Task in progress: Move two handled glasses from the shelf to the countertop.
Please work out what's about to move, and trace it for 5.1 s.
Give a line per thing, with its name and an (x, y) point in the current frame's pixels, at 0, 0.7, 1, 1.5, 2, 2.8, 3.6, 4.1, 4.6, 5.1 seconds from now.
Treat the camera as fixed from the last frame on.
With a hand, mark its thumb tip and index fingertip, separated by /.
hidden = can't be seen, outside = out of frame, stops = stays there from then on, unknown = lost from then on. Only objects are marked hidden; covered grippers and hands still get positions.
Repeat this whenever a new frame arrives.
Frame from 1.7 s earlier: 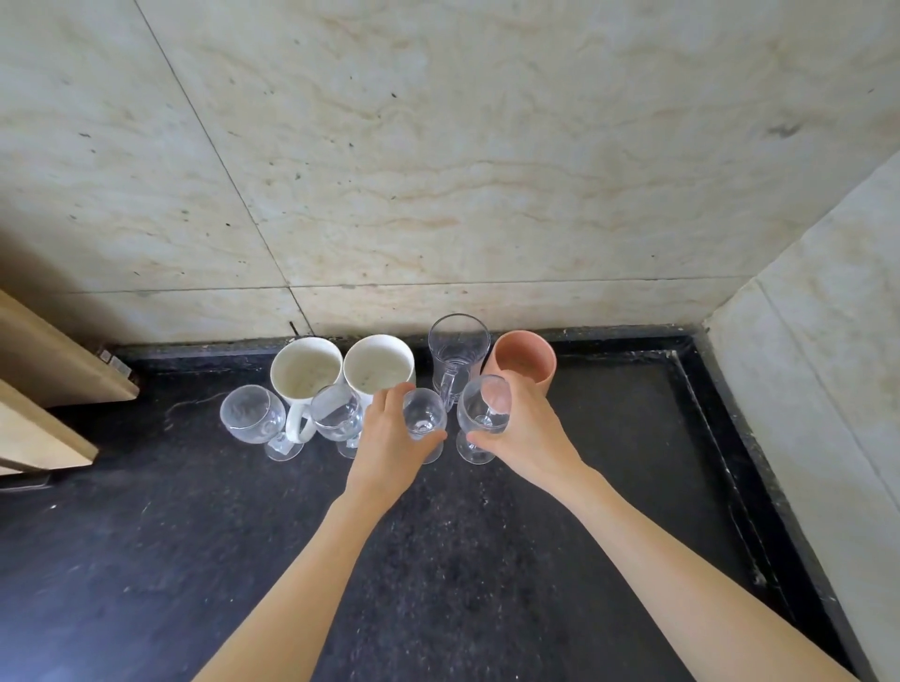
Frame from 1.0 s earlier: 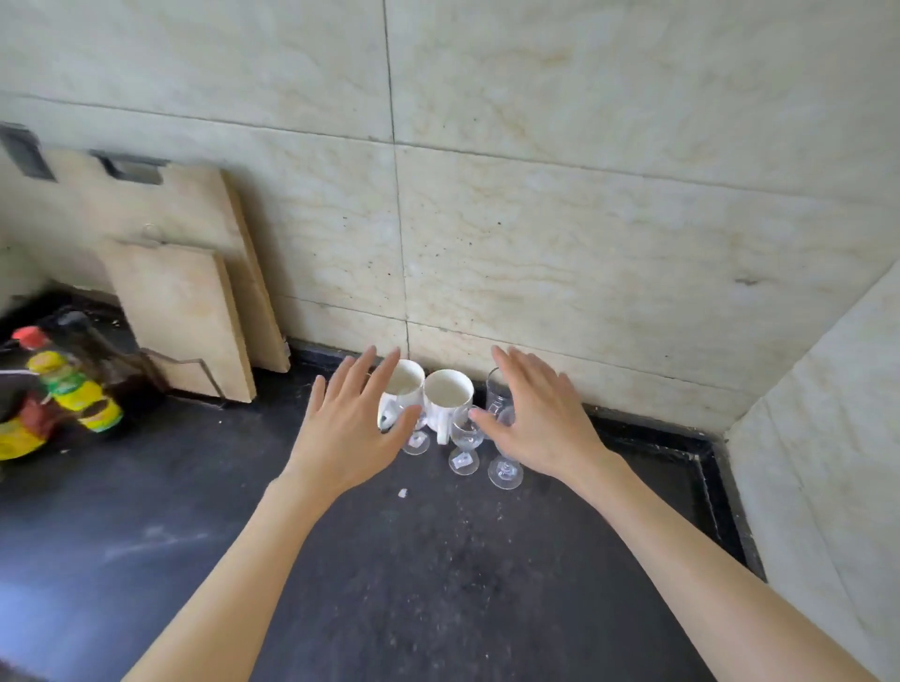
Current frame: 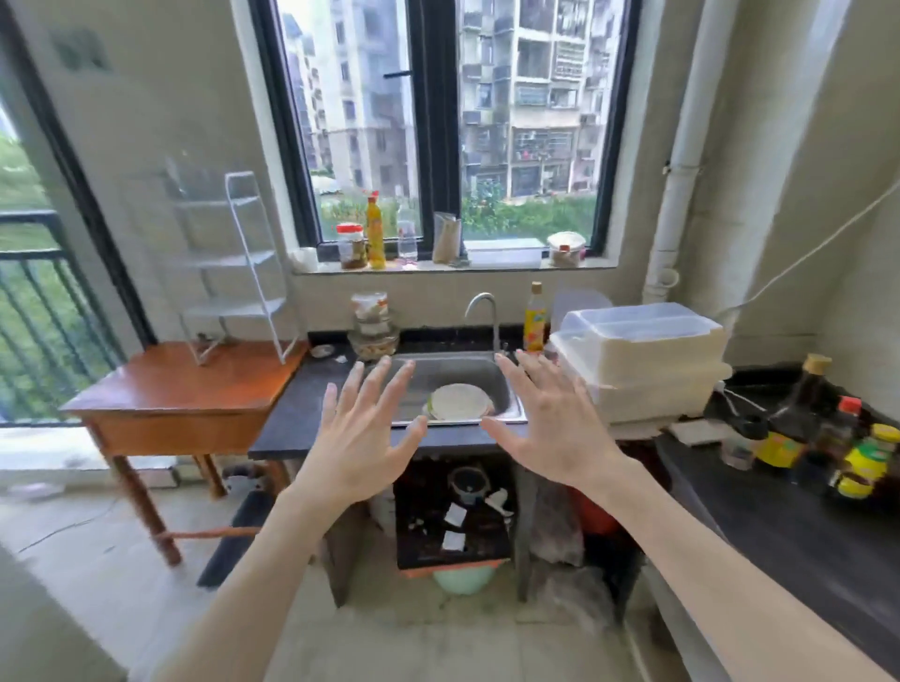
ribbed glass mug with handle: (183, 177) (183, 177) (183, 177) (183, 177) (183, 177) (180, 178) (134, 148) (203, 204) (310, 286) (510, 485)
grid-patterned glass mug with handle: hidden (220, 179) (220, 179) (220, 179) (220, 179) (228, 177) (194, 132) (238, 196) (308, 296) (559, 672)
left hand: (420, 413)/(410, 354) (170, 304)/(152, 271) (146, 259)/(126, 231) (129, 208)/(116, 187) (146, 171)/(149, 166) (175, 168)/(172, 176) (117, 138)/(118, 152) (195, 195)/(180, 199) (310, 257)/(285, 264) (513, 431)/(492, 463)
right hand: (480, 417)/(496, 348) (218, 292)/(225, 255) (190, 250)/(195, 220) (162, 195)/(177, 173) (197, 161)/(216, 160) (224, 166)/(237, 167) (198, 129)/(197, 123) (240, 184)/(242, 183) (311, 279)/(303, 282) outside

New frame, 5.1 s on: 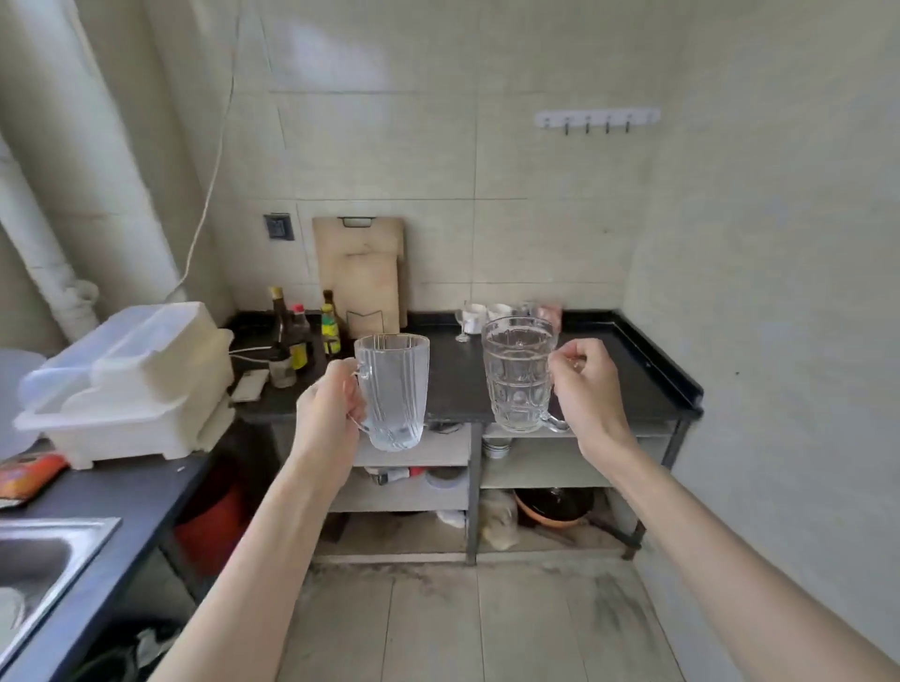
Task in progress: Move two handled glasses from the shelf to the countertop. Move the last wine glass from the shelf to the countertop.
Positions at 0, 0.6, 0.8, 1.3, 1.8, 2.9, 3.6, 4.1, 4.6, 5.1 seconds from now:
ribbed glass mug with handle: (392, 391) (464, 322) (467, 322) (472, 325) stops
grid-patterned glass mug with handle: (517, 373) (533, 317) (525, 318) (506, 324) (495, 328) stops
left hand: (357, 367)/(384, 384) (446, 312)/(444, 323) (455, 315)/(458, 321) (469, 323)/(470, 329) (466, 329)/(468, 338) (457, 311)/(448, 306) (392, 295)/(365, 277) (284, 495)/(193, 488) unknown
right hand: (552, 351)/(552, 352) (552, 305)/(550, 304) (540, 307)/(539, 306) (518, 318)/(514, 318) (497, 331)/(500, 330) (494, 299)/(498, 298) (411, 289)/(389, 267) (304, 453)/(228, 419) outside unknown

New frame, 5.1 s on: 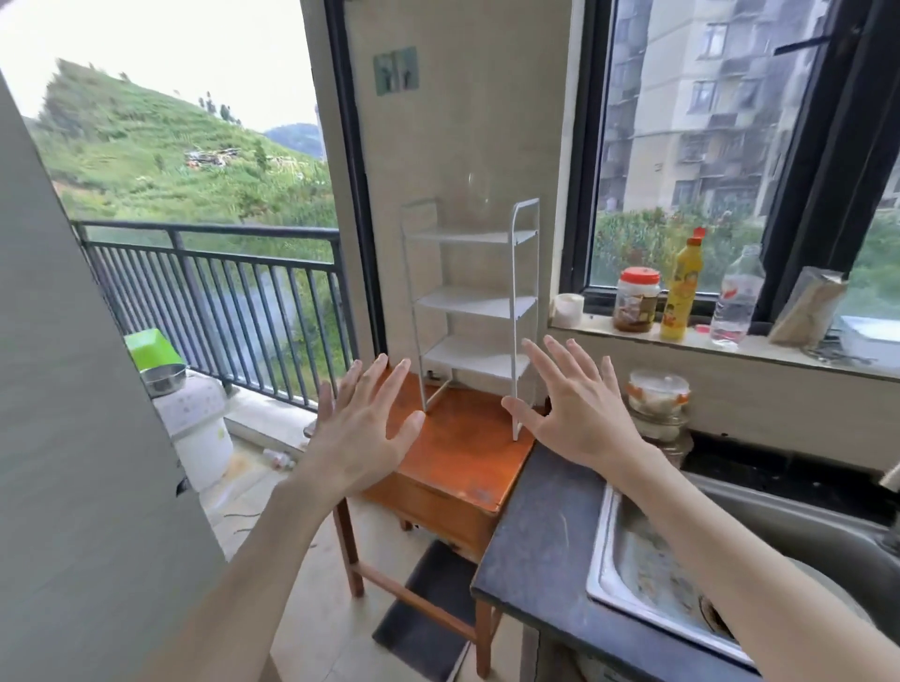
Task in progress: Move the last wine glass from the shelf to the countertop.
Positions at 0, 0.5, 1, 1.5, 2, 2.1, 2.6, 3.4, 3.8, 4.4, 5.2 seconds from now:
round-bowled clear wine glass: (478, 197) (478, 197) (478, 197) (478, 197) (467, 191) (457, 187) (420, 216) outside hidden hidden hidden
left hand: (416, 408)/(403, 352) (400, 322)/(397, 291) (419, 233)/(421, 218) (482, 186)/(471, 183) (476, 180)/(474, 181) (466, 174)/(464, 174) (423, 199)/(438, 192) outside unknown
right hand: (503, 396)/(524, 334) (459, 301)/(476, 267) (460, 232)/(476, 221) (477, 234)/(499, 235) (474, 235)/(498, 234) (473, 232)/(497, 234) (454, 243)/(484, 221) unknown

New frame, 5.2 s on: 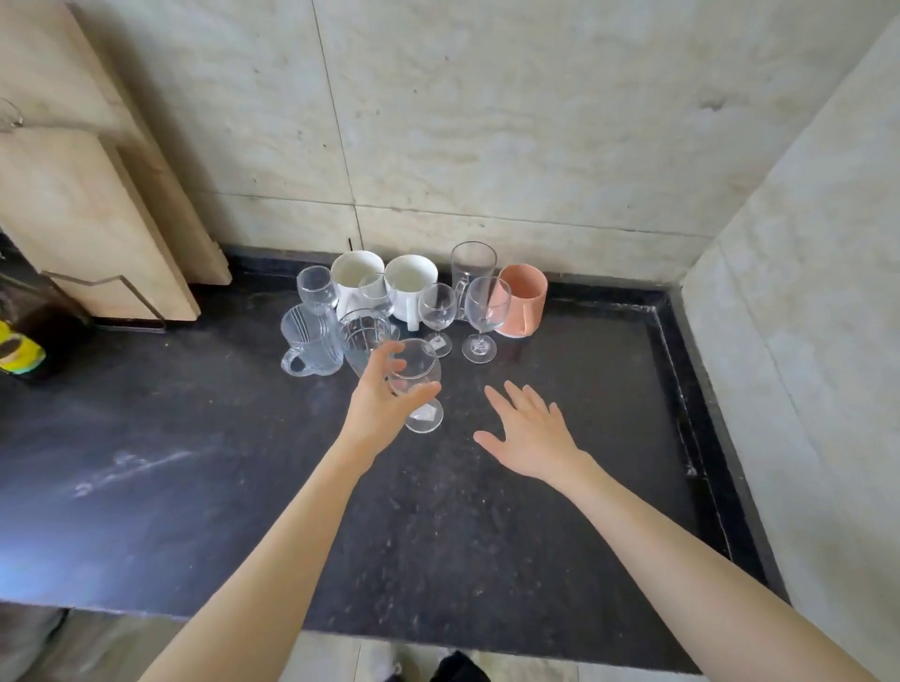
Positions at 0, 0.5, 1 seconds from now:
round-bowled clear wine glass: (415, 380) (422, 344) (428, 343)
left hand: (437, 382)/(408, 343) (441, 353)/(424, 316) (448, 349)/(423, 319)
right hand: (475, 429)/(489, 381) (475, 456)/(491, 388) (473, 453)/(491, 386)

